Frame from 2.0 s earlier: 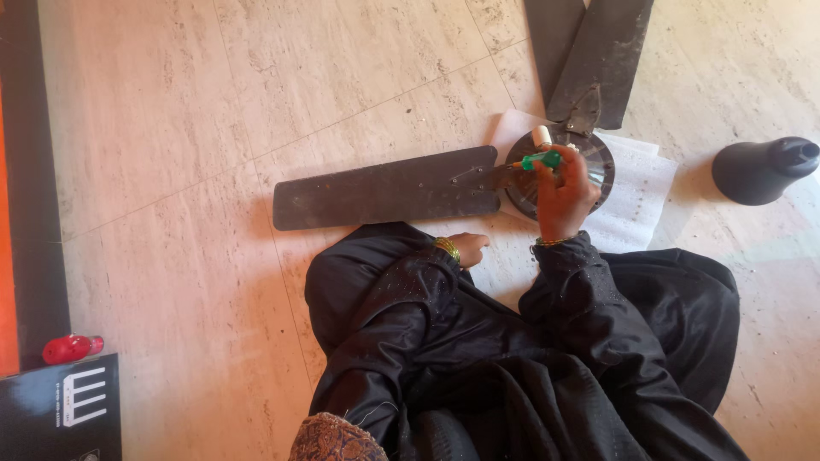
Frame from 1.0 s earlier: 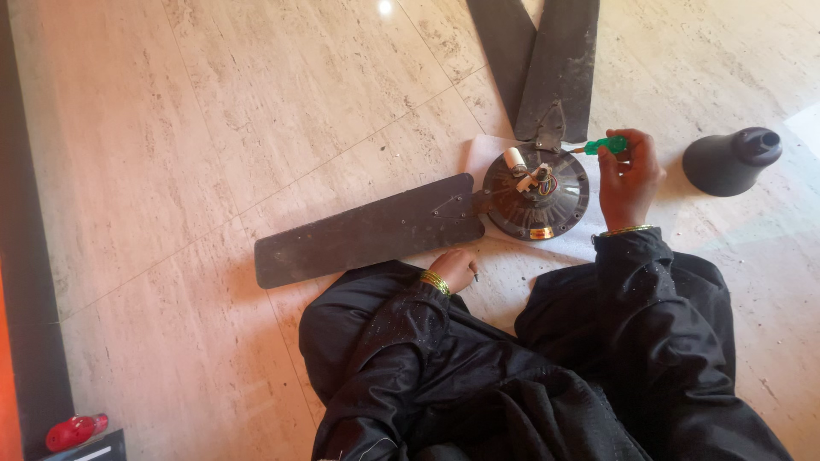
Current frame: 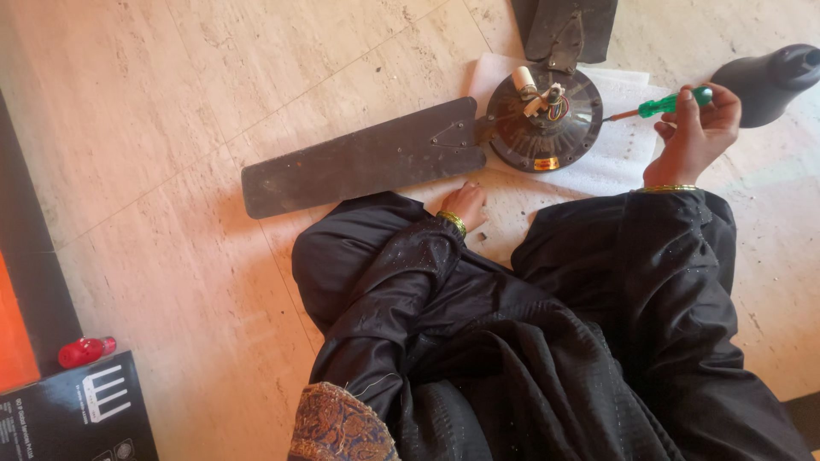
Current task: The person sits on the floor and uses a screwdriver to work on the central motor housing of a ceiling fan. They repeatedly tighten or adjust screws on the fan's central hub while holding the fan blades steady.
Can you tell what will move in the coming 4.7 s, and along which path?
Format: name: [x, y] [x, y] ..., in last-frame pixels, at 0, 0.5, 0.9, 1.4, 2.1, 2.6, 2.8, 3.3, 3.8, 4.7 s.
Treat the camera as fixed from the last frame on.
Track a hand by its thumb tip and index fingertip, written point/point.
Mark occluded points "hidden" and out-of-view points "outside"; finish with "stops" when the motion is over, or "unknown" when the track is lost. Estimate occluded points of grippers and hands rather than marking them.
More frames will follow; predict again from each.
green-handled screwdriver: [659, 106] [639, 87] [619, 91] [621, 91] [621, 90] [617, 47] [603, 48] [597, 35] [596, 41] [604, 55]
left hand: [482, 215]/[480, 206] [473, 251]/[473, 237] [470, 230]/[474, 230] [465, 224]/[468, 227] [487, 231]/[481, 227] [441, 211]/[450, 199] [442, 201]/[451, 191] stops
right hand: [685, 93]/[701, 92] [670, 91]/[688, 79] [633, 95]/[648, 85] [637, 95]/[653, 87] [639, 89]/[657, 91] [629, 31]/[648, 1] [610, 46]/[632, 1] [601, 41]/outside [603, 49]/[616, 6] [603, 46]/[626, 20]

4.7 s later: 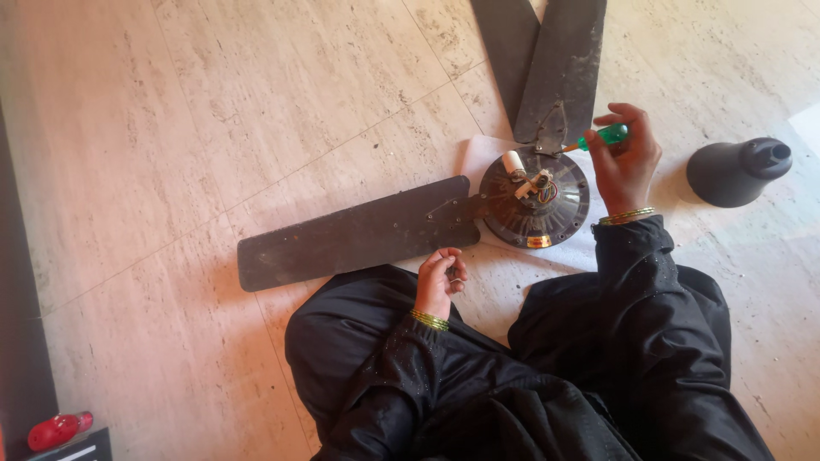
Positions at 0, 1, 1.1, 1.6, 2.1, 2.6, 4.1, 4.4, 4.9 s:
green-handled screwdriver: [593, 140] [595, 141] [595, 140] [597, 138] [591, 145] [602, 156] stops
left hand: [451, 258]/[458, 254] [450, 259]/[457, 255] [450, 259]/[457, 255] [451, 258]/[455, 250] [459, 260]/[466, 252] [460, 259]/[465, 249] [457, 257]/[456, 242] [451, 255]/[447, 243] [440, 255]/[441, 244]
right hand: [592, 131]/[610, 112] [598, 132]/[622, 114] [601, 132]/[624, 111] [604, 132]/[621, 113] [596, 142]/[623, 112] [596, 149]/[637, 125] [606, 141]/[626, 135] [615, 149]/[623, 126] [603, 144]/[621, 136]

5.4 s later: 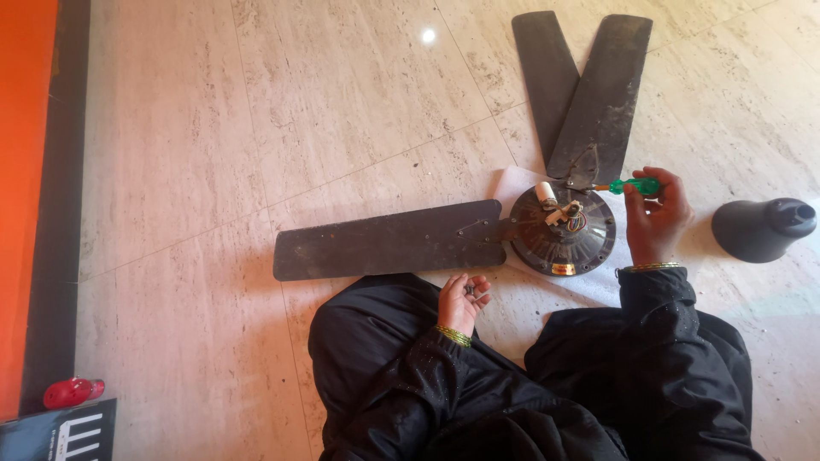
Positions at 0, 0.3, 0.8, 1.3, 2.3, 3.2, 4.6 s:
green-handled screwdriver: [624, 187] [625, 185] [625, 187] [627, 189] [635, 188] [631, 184] [611, 169]
left hand: [463, 275]/[469, 276] [464, 273]/[469, 275] [459, 267]/[471, 276] [460, 268]/[465, 274] [465, 256]/[462, 251] [476, 265]/[458, 253] [478, 268]/[463, 254]
right hand: [628, 183]/[644, 171] [632, 182]/[646, 167] [635, 182]/[647, 167] [639, 183]/[651, 170] [658, 182]/[667, 170] [647, 181]/[657, 172] [623, 163]/[638, 143]

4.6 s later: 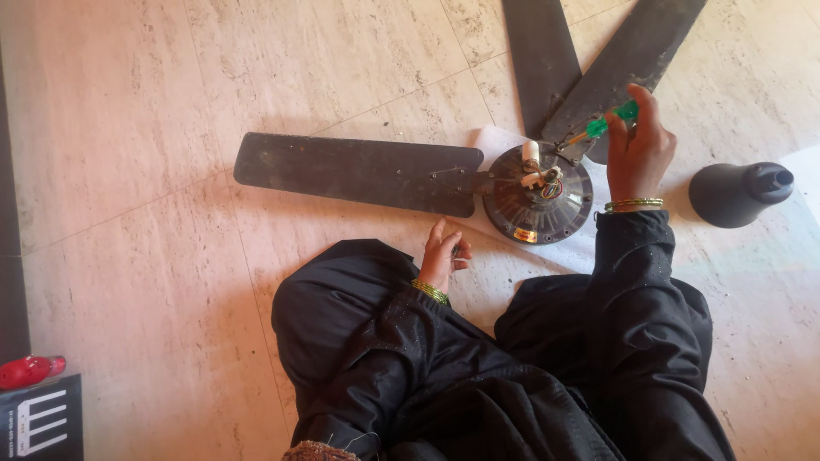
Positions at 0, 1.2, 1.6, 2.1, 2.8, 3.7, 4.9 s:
green-handled screwdriver: [600, 125] [578, 139] [603, 146] [606, 138] [613, 141] [602, 143] [607, 135]
right hand: [612, 119]/[629, 95] [582, 146]/[588, 118] [604, 136]/[636, 114] [623, 141]/[639, 116] [626, 138]/[644, 118] [609, 139]/[628, 124] [617, 141]/[637, 116]

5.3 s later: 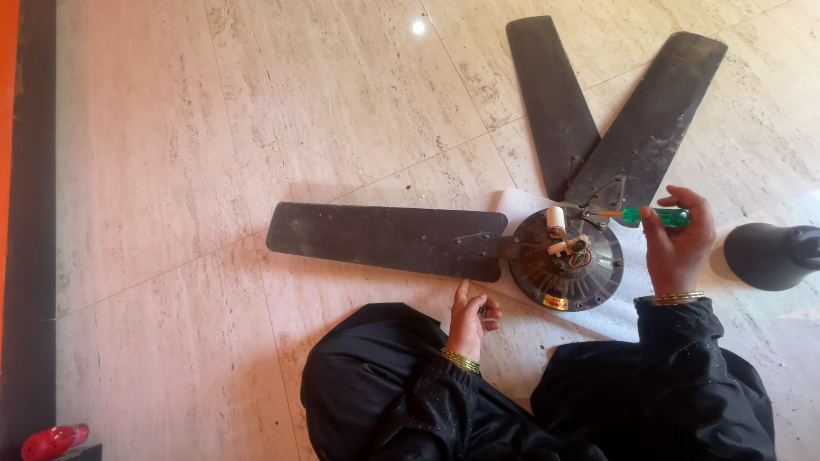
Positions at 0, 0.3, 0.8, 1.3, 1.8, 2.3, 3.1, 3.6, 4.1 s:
green-handled screwdriver: [641, 215] [630, 208] [645, 209] [626, 207] [617, 207] [582, 202] [601, 194] [622, 200] [615, 204]
left hand: [482, 296]/[465, 281] [481, 296]/[464, 281] [482, 297]/[463, 280] [489, 292]/[472, 271] [497, 297]/[477, 274] [500, 303]/[480, 276] stops
right hand: [643, 207]/[670, 193] [647, 214]/[669, 188] [657, 201]/[678, 191] [642, 205]/[652, 186] [615, 181]/[639, 175] [584, 189]/[601, 183] [590, 181]/[615, 167] [632, 173]/[653, 178] [620, 201]/[617, 176]

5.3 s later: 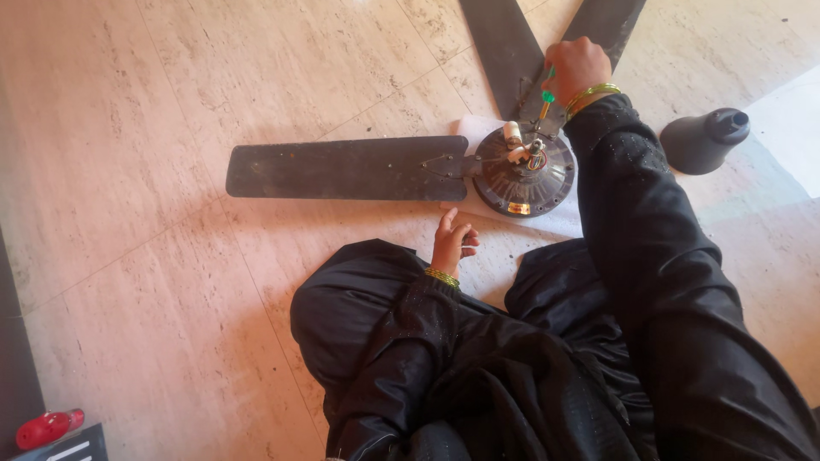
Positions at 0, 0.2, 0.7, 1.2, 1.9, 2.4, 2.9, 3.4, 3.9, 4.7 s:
green-handled screwdriver: [548, 93] [552, 96] [598, 130] [589, 120] [597, 122] [607, 121] [592, 118] [585, 114] [595, 114] [593, 114]
left hand: [467, 226]/[457, 210] [466, 226]/[456, 209] [461, 219]/[451, 200] [466, 227]/[472, 211] [470, 221]/[476, 212] [470, 224]/[477, 215] stops
right hand: [545, 87]/[549, 69] [552, 89]/[559, 71] [612, 119]/[633, 110] [594, 112]/[605, 109] [609, 109]/[617, 117] [621, 121]/[639, 108] [593, 111]/[606, 102] [585, 111]/[602, 96] [601, 116]/[611, 94] [600, 112]/[607, 100]

